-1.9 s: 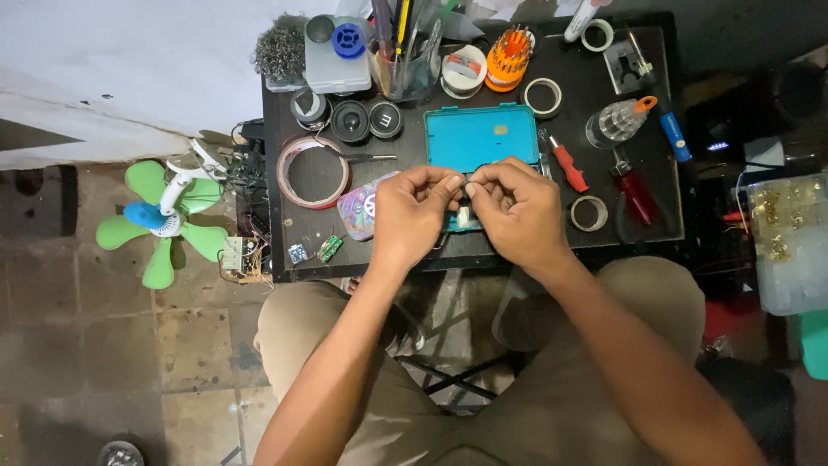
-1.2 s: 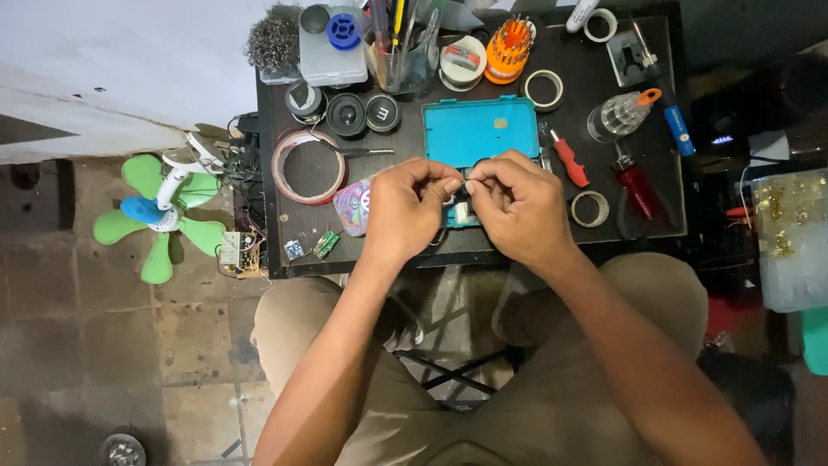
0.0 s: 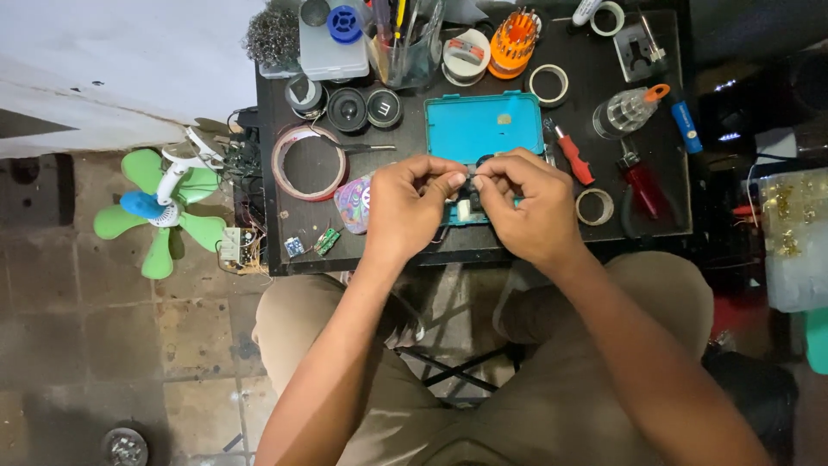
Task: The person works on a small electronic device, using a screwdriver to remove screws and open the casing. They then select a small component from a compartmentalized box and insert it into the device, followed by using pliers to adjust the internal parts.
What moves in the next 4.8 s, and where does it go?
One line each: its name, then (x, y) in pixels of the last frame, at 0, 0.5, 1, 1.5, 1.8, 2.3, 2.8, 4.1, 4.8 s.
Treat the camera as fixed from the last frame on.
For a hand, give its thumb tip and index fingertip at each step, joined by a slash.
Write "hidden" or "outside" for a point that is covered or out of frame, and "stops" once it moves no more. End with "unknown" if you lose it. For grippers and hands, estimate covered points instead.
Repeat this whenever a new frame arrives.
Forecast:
left hand: (460, 170)/(464, 167) (461, 176)/(463, 160) (465, 179)/(467, 165) (471, 180)/(474, 175) (470, 181)/(473, 174) (469, 178)/(473, 171) (469, 180)/(475, 172) (471, 175)/(479, 177) (473, 179)/(475, 187)

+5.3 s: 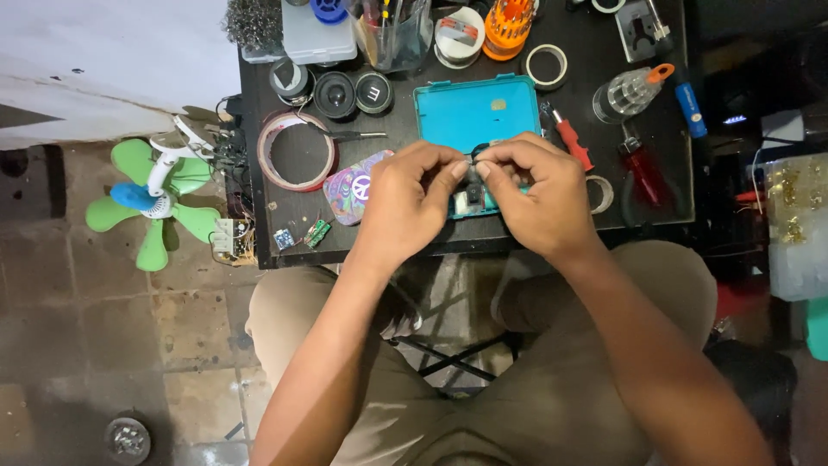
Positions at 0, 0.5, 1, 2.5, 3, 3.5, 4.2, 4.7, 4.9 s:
left hand: (462, 162)/(470, 166) (458, 163)/(470, 169) (466, 164)/(478, 164) (465, 162)/(466, 138) (460, 151)/(468, 139) (458, 150)/(460, 135) (454, 150)/(457, 131) (461, 151)/(453, 115) (459, 150)/(451, 115)

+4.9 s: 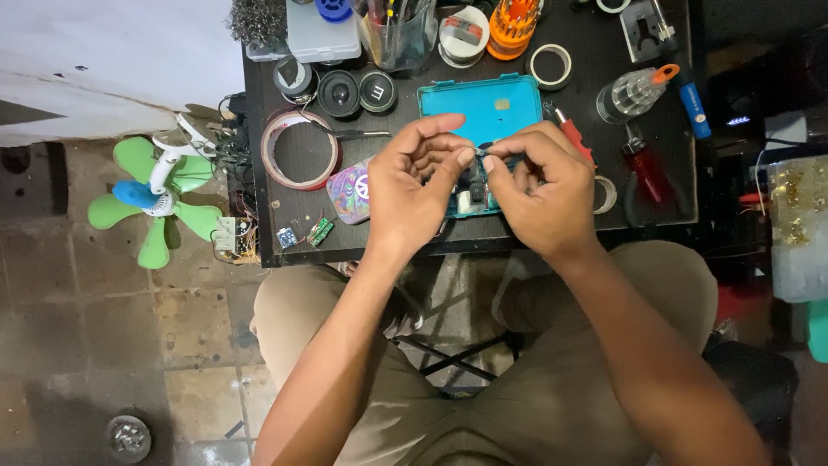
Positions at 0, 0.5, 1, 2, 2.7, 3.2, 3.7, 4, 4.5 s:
small clear electronic component with wire leads: (479, 151) (481, 152) (476, 154) (456, 135) (468, 132) (494, 150) (491, 159) (465, 144) (452, 133)
left hand: (464, 150)/(456, 114) (468, 151)/(463, 134) (466, 149)/(460, 136) (444, 135)/(438, 118) (462, 134)/(460, 120) (487, 153)/(489, 144) (480, 157)/(482, 162) (454, 146)/(456, 148) (440, 139)/(445, 138)
right hand: (497, 156)/(492, 153) (496, 154)/(492, 150) (493, 157)/(488, 156) (513, 141)/(500, 137) (516, 133)/(513, 129) (507, 146)/(503, 142) (524, 156)/(518, 147) (685, 140)/(687, 130) (644, 194)/(662, 179)

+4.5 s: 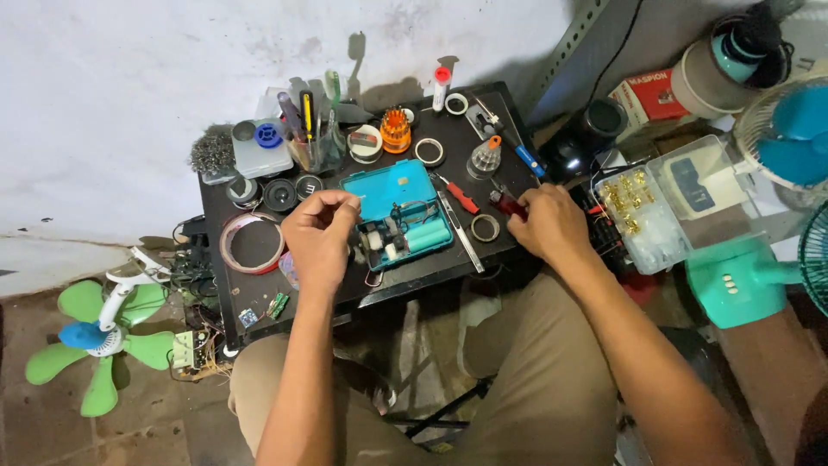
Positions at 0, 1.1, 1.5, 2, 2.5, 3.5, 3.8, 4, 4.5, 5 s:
small clear electronic component with wire leads: (361, 197) (365, 197) (378, 211) (397, 223) (405, 225) (410, 226) (410, 225) (411, 226) stops
dark-handled pliers: (510, 207) (529, 209) (488, 221) (425, 247) (422, 235) (417, 231) (419, 231) stops
dark red lighter: (512, 208) (475, 196) stops
left hand: (354, 202)/(357, 201) (357, 201)/(361, 204) (370, 214)/(374, 220) (386, 229)/(388, 225) (401, 227)/(399, 224) (402, 228)/(401, 227) (403, 229)/(402, 227) (405, 230)/(402, 227) (405, 231)/(403, 228) (408, 236)/(406, 231)
right hand: (515, 218)/(524, 206) (527, 232)/(528, 212) (523, 237)/(475, 209) (426, 259)/(408, 240) (417, 242)/(402, 229) (417, 233)/(400, 232) (418, 237)/(410, 258) (418, 236)/(417, 262) (421, 241)/(408, 229) (421, 236)/(419, 251)

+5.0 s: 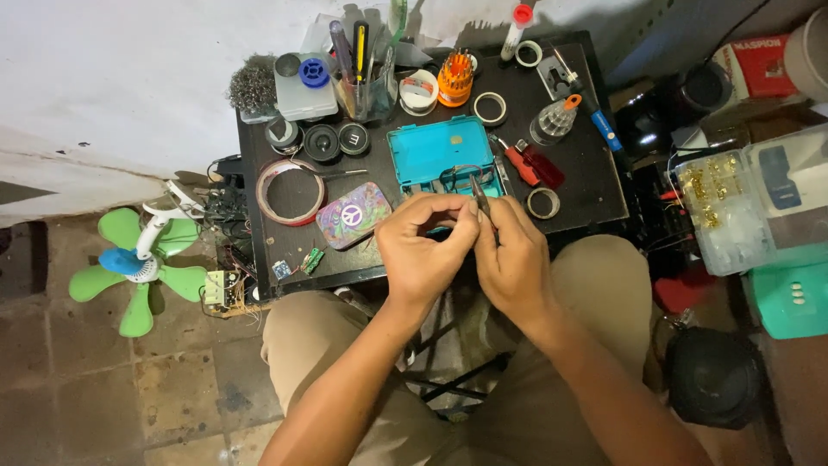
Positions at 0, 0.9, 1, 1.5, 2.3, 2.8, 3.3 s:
small clear electronic component with wire leads: (476, 202) (491, 224) (495, 227) (490, 221) (483, 226) (403, 171) (422, 178)
dark-handled pliers: (485, 208) (503, 232) (507, 235) (502, 230) (593, 188) (588, 182) (590, 191)
left hand: (468, 207)/(467, 201) (479, 223)/(484, 223) (481, 227)/(489, 227) (483, 221)/(486, 217) (477, 236)/(479, 217) (400, 177)/(395, 160) (414, 176)/(415, 159)
right hand: (482, 208)/(475, 224) (497, 225)/(505, 258) (502, 228)/(511, 262) (495, 225)/(502, 257) (591, 195)/(604, 179) (572, 169)/(575, 169) (442, 189)/(442, 177)

